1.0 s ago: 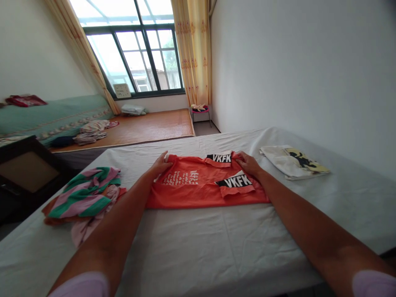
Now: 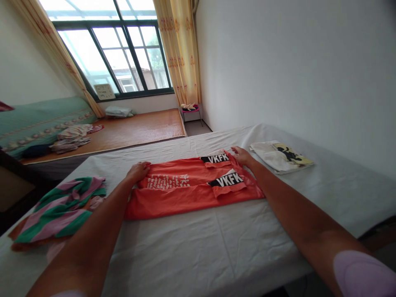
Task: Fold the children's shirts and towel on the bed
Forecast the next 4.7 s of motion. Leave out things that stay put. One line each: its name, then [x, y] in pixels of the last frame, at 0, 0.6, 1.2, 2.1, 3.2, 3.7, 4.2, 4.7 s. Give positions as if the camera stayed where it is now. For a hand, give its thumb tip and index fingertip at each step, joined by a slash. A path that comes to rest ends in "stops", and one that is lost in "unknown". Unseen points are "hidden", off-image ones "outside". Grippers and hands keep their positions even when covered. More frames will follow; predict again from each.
left hand: [149, 169]/[151, 165] [146, 165]/[149, 163] [141, 190]/[145, 191] [136, 195]/[144, 192] [130, 185]/[133, 177] [141, 184]/[146, 180] [136, 186]/[133, 188] [141, 188]/[131, 181]
right hand: [230, 154]/[229, 148] [224, 150]/[223, 150] [237, 158]/[236, 156] [248, 204]/[246, 208] [231, 173]/[226, 171] [231, 177]/[227, 174] [231, 178]/[227, 174] [237, 173]/[232, 171]

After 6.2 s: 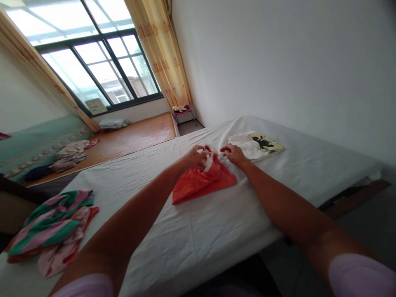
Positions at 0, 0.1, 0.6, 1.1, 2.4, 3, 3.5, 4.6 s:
coral red T-shirt with lettering: [204, 178] [203, 178] [192, 179] [191, 179] [173, 180] [180, 179] [169, 187] [162, 193]
left hand: [208, 152]/[205, 150] [202, 150]/[200, 147] [192, 185]/[189, 171] [180, 175]/[180, 166] [175, 174]/[180, 165] [171, 174]/[166, 167] [175, 175]/[171, 150] [162, 175]/[160, 169]
right hand: [226, 153]/[221, 152] [228, 149]/[223, 148] [201, 172]/[202, 167] [213, 166]/[216, 151] [205, 164]/[200, 160] [210, 164]/[213, 155] [206, 164]/[212, 146] [197, 163]/[197, 159]

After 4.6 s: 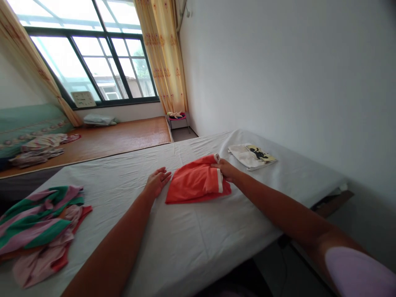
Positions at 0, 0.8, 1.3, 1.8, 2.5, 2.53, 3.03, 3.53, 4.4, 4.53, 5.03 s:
coral red T-shirt with lettering: [198, 181] [248, 154] [253, 155] stops
green and pink striped shirt: [36, 217] [36, 217] [36, 217] [46, 209] [174, 164] [176, 165] [179, 165] [166, 175] [175, 199] stops
left hand: [167, 175]/[166, 168] [171, 175]/[171, 171] [109, 180]/[113, 177] [49, 182]/[46, 181] [130, 149]/[133, 151] [131, 151]/[134, 153] [118, 140]/[117, 136] [142, 198]/[146, 189] [140, 196]/[141, 191] [139, 191]/[140, 189] [129, 197]/[133, 195]
right hand: [209, 164]/[207, 161] [261, 152]/[264, 149] [197, 186]/[194, 182] [190, 188]/[187, 187] [207, 151]/[207, 155] [208, 150]/[208, 154] [208, 123]/[208, 122] [195, 180]/[191, 161] [203, 180]/[203, 184] [201, 182]/[201, 185] [200, 191]/[200, 191]

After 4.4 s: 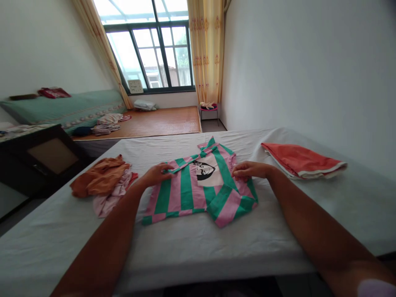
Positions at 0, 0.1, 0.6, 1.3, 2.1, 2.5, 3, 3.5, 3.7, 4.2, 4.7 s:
green and pink striped shirt: [201, 186] [201, 186] [200, 186] [208, 182] [202, 169] [200, 173] [201, 177] [199, 175] [199, 175] [198, 175] [201, 178]
left hand: [173, 175]/[174, 171] [173, 171]/[173, 169] [166, 174]/[168, 173] [164, 215]/[167, 212] [168, 176]/[168, 166] unknown
right hand: [235, 175]/[233, 179] [233, 177]/[231, 179] [231, 185]/[229, 186] [290, 200]/[273, 193] [234, 172]/[232, 161] [239, 173]/[234, 170] [230, 159]/[228, 156] [224, 156]/[224, 155] [227, 167]/[221, 165] [219, 175]/[216, 175] [214, 141]/[219, 139]

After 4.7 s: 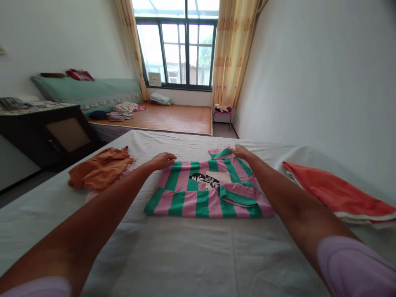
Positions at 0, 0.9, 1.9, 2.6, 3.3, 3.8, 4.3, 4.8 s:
green and pink striped shirt: [207, 188] [209, 185] [215, 200] [209, 197] [220, 200] [242, 197] [263, 202] [248, 196]
left hand: [175, 161]/[176, 160] [173, 163]/[178, 163] [166, 182]/[171, 182] [182, 186]/[187, 179] [174, 179]/[169, 175] [205, 158]/[207, 149] [247, 156]/[241, 152] [235, 197]/[236, 184]
right hand: [229, 149]/[234, 148] [245, 154]/[241, 153] [268, 204]/[256, 203] [232, 198]/[221, 190] [249, 175]/[243, 173] [267, 165]/[262, 166] [275, 161]/[268, 162] [232, 186]/[226, 177]

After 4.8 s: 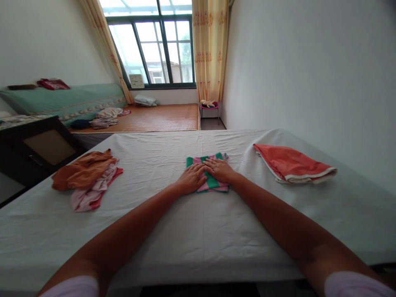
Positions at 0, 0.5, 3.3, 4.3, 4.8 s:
green and pink striped shirt: [209, 172] [209, 175] [288, 162] stops
orange Mickey Mouse T-shirt: [84, 171] [84, 171] [115, 137] [180, 192] [181, 190]
left hand: [207, 179]/[209, 168] [205, 179]/[208, 169] [97, 117]/[101, 121] [156, 168]/[159, 159] [154, 164]/[155, 163]
right hand: [204, 170]/[201, 164] [218, 163]/[222, 152] [188, 173]/[189, 177] [207, 183]/[209, 182] [217, 160]/[218, 150]

